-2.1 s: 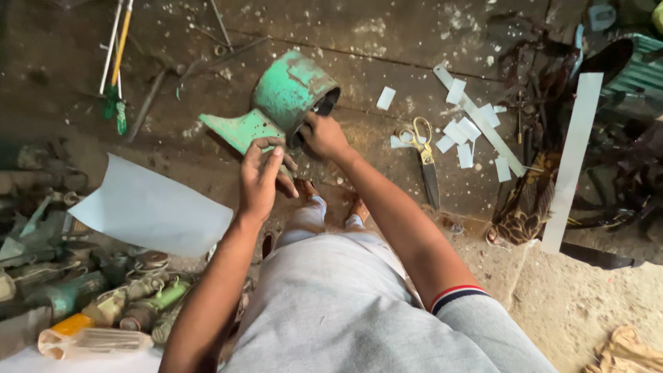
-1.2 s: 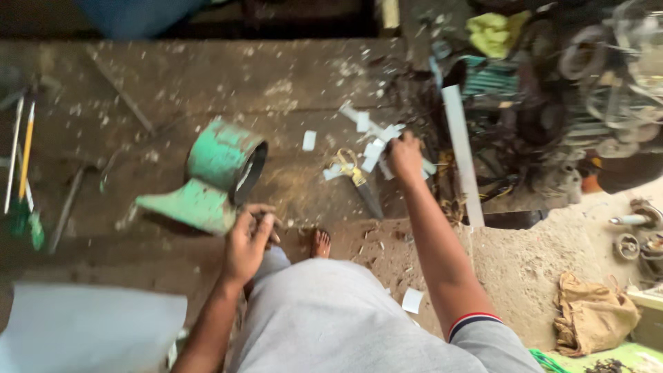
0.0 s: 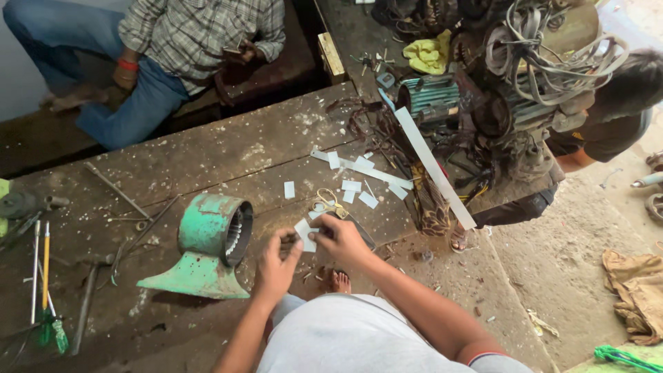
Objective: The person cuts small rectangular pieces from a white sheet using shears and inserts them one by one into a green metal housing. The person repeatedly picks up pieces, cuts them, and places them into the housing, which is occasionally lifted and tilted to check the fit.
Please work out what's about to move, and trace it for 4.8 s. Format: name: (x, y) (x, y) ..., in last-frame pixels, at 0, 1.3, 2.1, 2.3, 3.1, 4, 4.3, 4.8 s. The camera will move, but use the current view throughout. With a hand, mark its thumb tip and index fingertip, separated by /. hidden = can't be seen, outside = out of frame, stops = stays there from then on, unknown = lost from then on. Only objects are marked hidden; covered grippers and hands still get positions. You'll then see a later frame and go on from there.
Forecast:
small white rectangular piece: (305, 230) (222, 333) (240, 317) (260, 307) (358, 285) (312, 302) (269, 315) (268, 303)
left hand: (299, 243)/(293, 235) (227, 331)/(229, 321) (235, 315)/(237, 307) (253, 312)/(249, 303) (355, 289)/(345, 280) (306, 302)/(304, 296) (267, 309)/(262, 305) (261, 306)/(258, 299)
right hand: (310, 239)/(311, 229) (221, 346)/(223, 335) (245, 319)/(241, 315) (267, 304)/(268, 300) (361, 274)/(356, 262) (320, 302)/(318, 295) (275, 319)/(273, 312) (278, 300)/(280, 292)

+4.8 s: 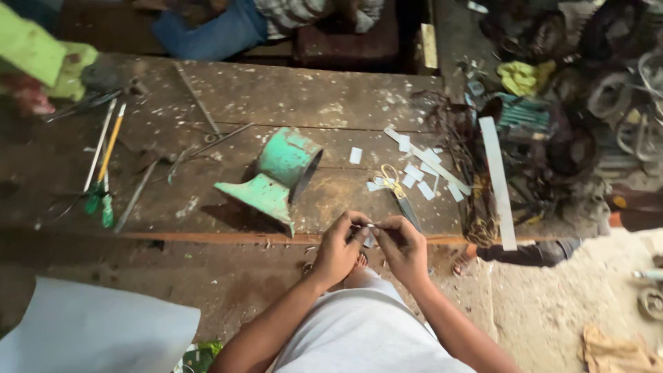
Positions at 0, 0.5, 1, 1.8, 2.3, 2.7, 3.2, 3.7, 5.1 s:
brass-handled shears: (399, 192) (399, 192) (395, 183) (386, 202) (386, 202) (400, 230) (409, 222) (413, 214) (383, 211)
small white rectangular piece: (370, 230) (377, 241) (372, 220) (365, 197) (367, 192) (381, 202) (389, 200) (390, 198) (369, 193)
left hand: (368, 230)/(366, 223) (375, 233)/(372, 229) (361, 211)/(362, 209) (363, 220)/(372, 201) (371, 211)/(373, 203) (376, 208)/(383, 203) (384, 197)/(380, 192) (389, 197)/(384, 192) (368, 212)/(375, 200)
right hand: (375, 232)/(379, 226) (382, 238)/(381, 235) (387, 190)/(401, 166) (375, 194)/(381, 187) (376, 194)/(380, 182) (378, 196)/(379, 206) (393, 199)/(400, 197) (390, 198)/(392, 197) (378, 213)/(378, 195)

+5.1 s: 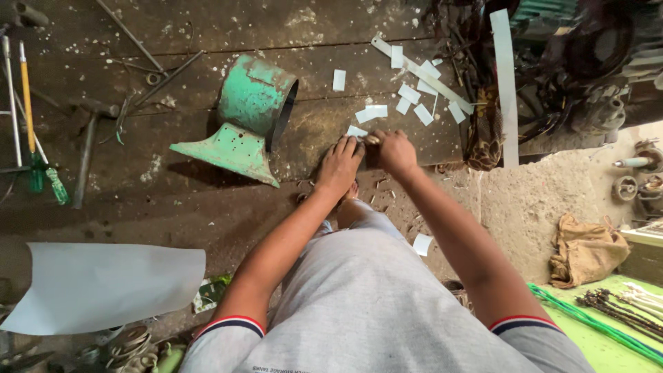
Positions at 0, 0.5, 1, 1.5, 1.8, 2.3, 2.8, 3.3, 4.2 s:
green metal motor housing: (246, 118) (246, 118) (246, 118) (246, 118) (246, 118) (257, 115) (259, 102) (267, 82) (259, 102)
brass-handled shears: (373, 145) (389, 114) (407, 114) stops
small white rectangular piece: (356, 132) (364, 126) (385, 115) (368, 136) (359, 133) (363, 125) (368, 116) (337, 86) (373, 93)
left hand: (357, 155)/(364, 139) (373, 147)/(379, 140) (384, 125)/(375, 124) (359, 140)/(351, 138) (348, 133)/(342, 126) (244, 148)/(199, 141) (258, 116)/(211, 103) (293, 34)/outside (257, 71)/outside
right hand: (369, 154)/(368, 133) (382, 107)/(394, 100) (388, 119)/(381, 119) (375, 140)/(370, 126) (363, 142)/(358, 122) (364, 132)/(364, 118) (369, 124)/(369, 111) (336, 89)/(337, 79) (372, 97)/(373, 87)

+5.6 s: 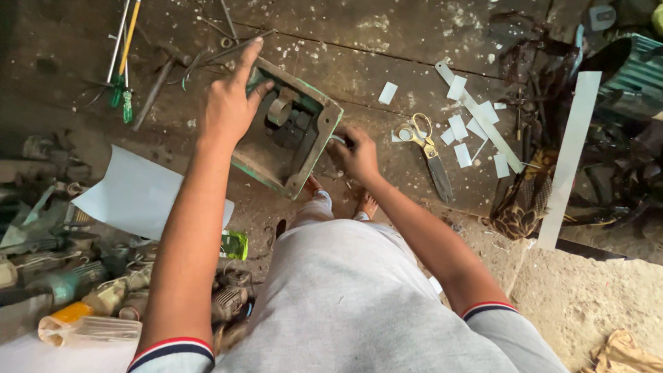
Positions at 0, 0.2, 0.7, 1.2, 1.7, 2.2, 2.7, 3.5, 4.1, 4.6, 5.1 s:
green metal motor housing: (288, 124) (286, 124) (287, 136) (285, 139) (291, 133) (295, 132) (296, 132) stops
left hand: (272, 83)/(255, 39) (274, 84)/(253, 40) (274, 109)/(262, 72) (273, 113)/(260, 77) (284, 98)/(274, 64) (286, 98)/(279, 65) (289, 97)/(281, 64) stops
right hand: (332, 142)/(335, 130) (325, 142)/(325, 127) (325, 149)/(320, 135) (323, 152)/(330, 139) (323, 148)/(328, 142) (325, 145)/(327, 137) (323, 148)/(328, 140) stops

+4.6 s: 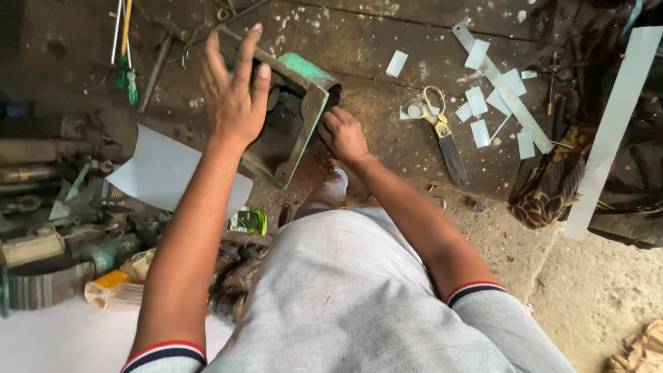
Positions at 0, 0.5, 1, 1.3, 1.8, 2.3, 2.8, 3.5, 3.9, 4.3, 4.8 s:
green metal motor housing: (285, 107) (285, 107) (283, 107) (281, 109) (283, 109) (291, 107) (290, 106) (290, 106) (312, 85) (271, 79) (257, 77)
left hand: (265, 69)/(255, 31) (264, 69)/(255, 31) (265, 70)/(255, 30) (265, 72)/(256, 34) (265, 73)/(253, 33) (262, 70)/(248, 30) (261, 67)/(249, 26) (272, 66)/(253, 42) (285, 39)/(279, 25) (138, 26)/(181, 30) (128, 43)/(163, 51)
right hand: (319, 127)/(324, 122) (321, 125)/(325, 121) (322, 122)/(328, 120) (321, 118)/(329, 111) (320, 133)/(322, 130) (326, 123)/(327, 113) (326, 137)/(322, 124) (326, 138)/(321, 126) (337, 163)/(337, 152) (411, 133)/(418, 123) (409, 121)/(412, 107)

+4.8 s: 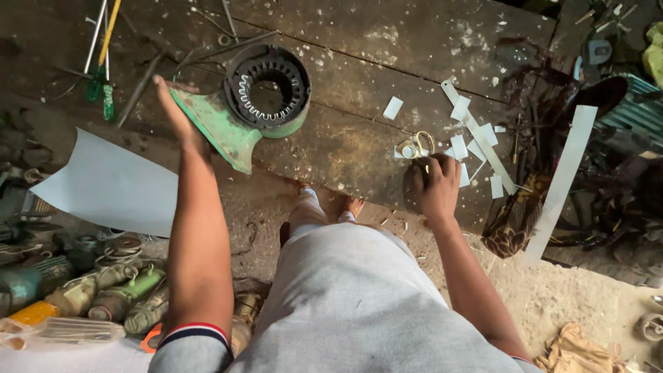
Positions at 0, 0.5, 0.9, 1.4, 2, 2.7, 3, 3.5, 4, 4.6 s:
green metal motor housing: (252, 106) (304, 115) (272, 114) (275, 109) stops
small white rectangular piece: hidden hidden hidden (457, 147) (372, 226) (325, 230) (324, 235) (320, 237) (328, 229) (318, 228)
left hand: (150, 77)/(184, 87) (304, 159)/(294, 142) (237, 154)/(237, 137) (273, 174)/(270, 158) (366, 224)/(367, 203) (323, 224)/(330, 218) (327, 226)/(329, 219) (317, 230)/(321, 223) (325, 239)/(330, 216) (319, 225)/(323, 215)
right hand: (418, 172)/(421, 160) (417, 179)/(420, 161) (424, 195)/(429, 175) (454, 154)/(468, 141) (382, 225)/(378, 214) (331, 244)/(332, 234) (333, 235)/(336, 234) (329, 242)/(330, 237) (339, 230)/(344, 231) (328, 238)/(330, 230)

